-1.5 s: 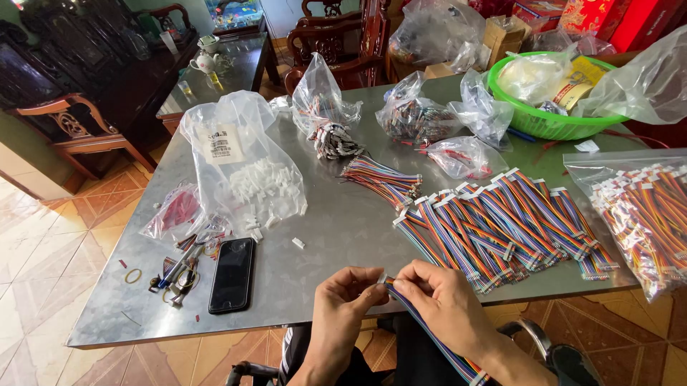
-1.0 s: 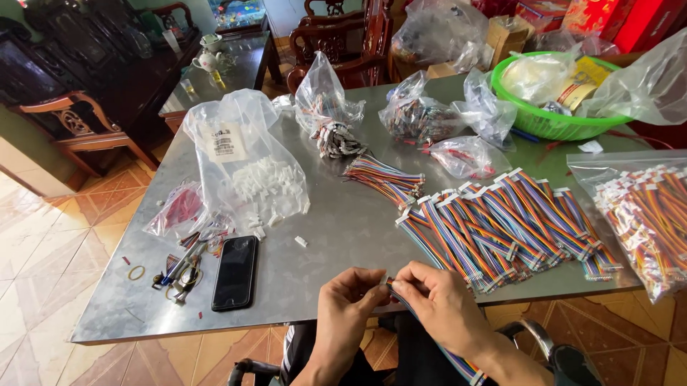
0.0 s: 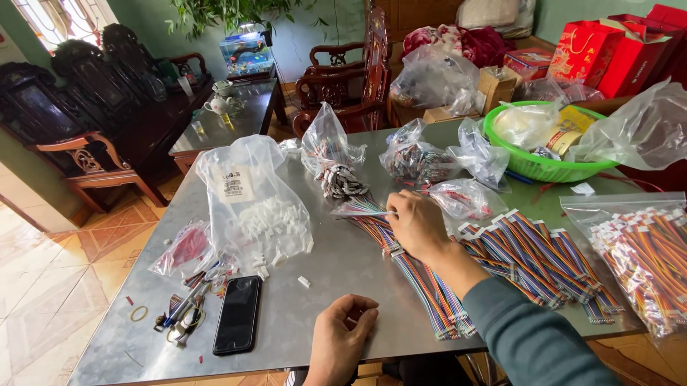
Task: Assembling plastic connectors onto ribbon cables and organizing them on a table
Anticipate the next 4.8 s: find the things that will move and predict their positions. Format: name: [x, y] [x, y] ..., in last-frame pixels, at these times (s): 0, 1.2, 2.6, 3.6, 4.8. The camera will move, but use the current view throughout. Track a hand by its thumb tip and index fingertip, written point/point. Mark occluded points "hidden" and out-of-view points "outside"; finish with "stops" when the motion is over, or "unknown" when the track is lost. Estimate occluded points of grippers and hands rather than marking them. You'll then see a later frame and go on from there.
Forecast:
rainbow ribbon cable: [367, 212] [379, 284] [426, 322] [421, 377] [440, 340]
left hand: [373, 313]/[378, 313] [392, 337]/[375, 301] [407, 379]/[391, 316] [396, 326]/[391, 337] [317, 291]/[305, 294]
right hand: [390, 215]/[395, 215] [389, 330]/[396, 340] [417, 300]/[415, 298] [389, 338]/[402, 353] [407, 316]/[418, 333]

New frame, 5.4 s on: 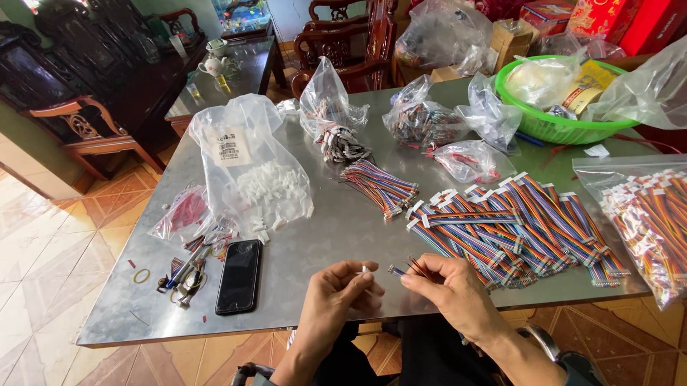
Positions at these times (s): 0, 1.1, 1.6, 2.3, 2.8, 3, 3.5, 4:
rainbow ribbon cable: [435, 298] [431, 299] [433, 301] [434, 309] stops
small white plastic connector: [365, 269] [381, 273] [384, 276] [387, 284] stops
left hand: [370, 273]/[377, 269] [377, 268]/[387, 261] [380, 271]/[389, 265] [382, 286]/[390, 270] [380, 286]/[389, 273] [381, 286]/[390, 273] [380, 282]/[389, 270] [383, 275]/[387, 288]
right hand: [403, 277]/[415, 291] [398, 287]/[392, 290] [400, 286]/[403, 298] [400, 289]/[406, 301] [397, 284]/[400, 298] [395, 285]/[397, 299] [394, 290]/[396, 302] [389, 288]/[388, 301]

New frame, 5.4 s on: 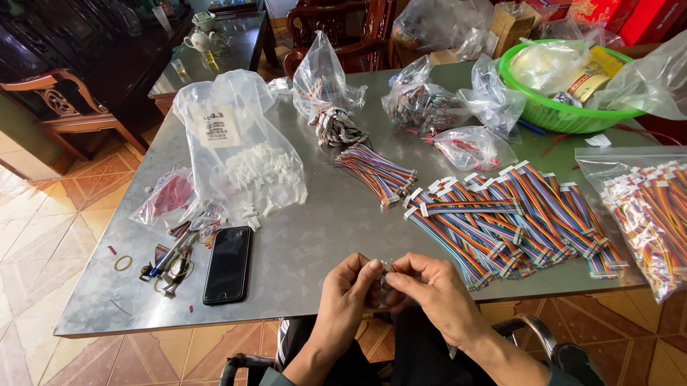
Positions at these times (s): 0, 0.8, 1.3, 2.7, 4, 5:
rainbow ribbon cable: [421, 305] [420, 308] [419, 269] [420, 332] [443, 327] [436, 328]
small white plastic connector: [384, 268] [385, 269] [411, 215] hidden [374, 302] [383, 275]
left hand: [377, 261]/[371, 283] [381, 264]/[371, 286] [424, 319]/[422, 325] [399, 280]/[394, 287] [386, 279]/[390, 271] [380, 270]/[384, 267]
right hand: [386, 276]/[382, 282] [388, 281]/[383, 293] [424, 248]/[405, 254] [397, 285]/[400, 299] [407, 273]/[407, 287] [406, 281]/[400, 292]

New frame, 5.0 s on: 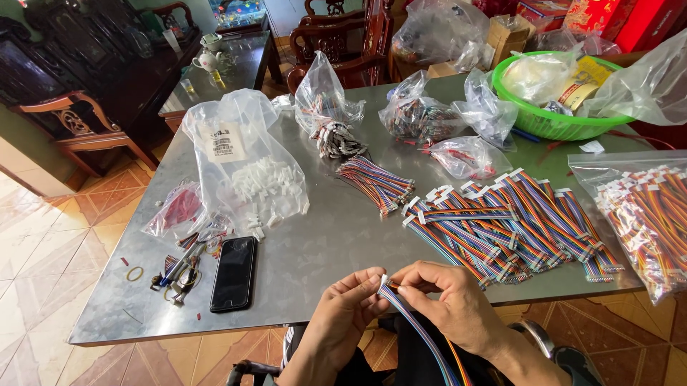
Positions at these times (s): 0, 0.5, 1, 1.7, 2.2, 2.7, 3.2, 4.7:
rainbow ribbon cable: [432, 332] [434, 333] [434, 334] [431, 328] [431, 316] [475, 207] stops
rainbow ribbon cable: hidden hidden hidden hidden hidden hidden [357, 191] [406, 263]
small white plastic connector: [383, 283] [388, 284] [387, 284] [386, 281] [380, 272] [431, 210] stops
left hand: [378, 278]/[382, 275] [382, 280]/[387, 280] [388, 292]/[389, 280] [389, 289]/[386, 280] [381, 276]/[380, 270] [370, 271]/[374, 268] [353, 250]/[365, 240] [393, 321]/[377, 256]
right hand: [402, 287]/[397, 298] [404, 286]/[402, 298] [405, 287]/[407, 301] [400, 287]/[406, 300] [390, 287]/[390, 287] [402, 184]/[406, 170] [377, 212]/[376, 212] [385, 305]/[381, 305]

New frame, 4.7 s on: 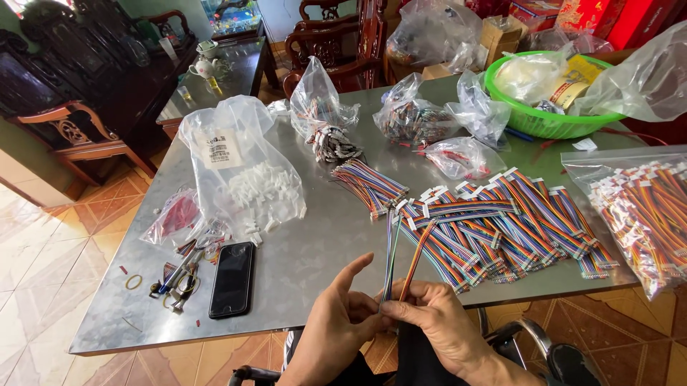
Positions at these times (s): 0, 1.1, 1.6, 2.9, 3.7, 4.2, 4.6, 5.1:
rainbow ribbon cable: [401, 263] [421, 306] [402, 330] [412, 303] [414, 311] [424, 311] [425, 299] [424, 297]
small white plastic connector: hidden hidden hidden hidden hidden [321, 251] [341, 263] [372, 281]
left hand: [389, 320]/[373, 256] [412, 360]/[399, 292] [392, 290]/[385, 301] [383, 273]/[381, 284] [315, 246]/[299, 224] [326, 256]/[320, 244] [337, 246]/[332, 242] [367, 277]/[373, 274]
right hand: [381, 305]/[378, 305] [410, 268]/[417, 276] [384, 297]/[388, 311] [387, 286]/[395, 303] [386, 287]/[392, 298] [390, 285]/[397, 296] [392, 278]/[411, 292] [395, 282]/[401, 295]

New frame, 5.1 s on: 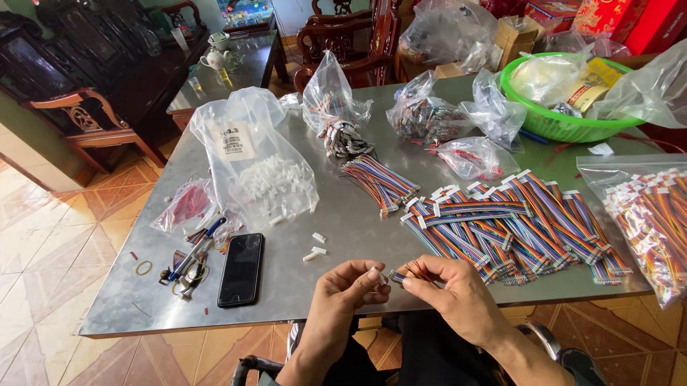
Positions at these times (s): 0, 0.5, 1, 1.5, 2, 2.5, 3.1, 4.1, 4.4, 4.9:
left hand: [376, 273]/[383, 271] [381, 270]/[390, 262] [383, 273]/[393, 265] [385, 276]/[395, 269] [382, 283]/[390, 266] [383, 282]/[390, 266] [386, 288]/[395, 272] [384, 283]/[392, 272] stops
right hand: [405, 279]/[410, 292] [402, 285]/[401, 296] [403, 286]/[410, 299] [402, 287]/[426, 302] [404, 284]/[414, 298] [406, 286]/[416, 297] [405, 293]/[416, 304] [399, 282]/[397, 292] [397, 286]/[395, 295] [398, 286]/[398, 300]

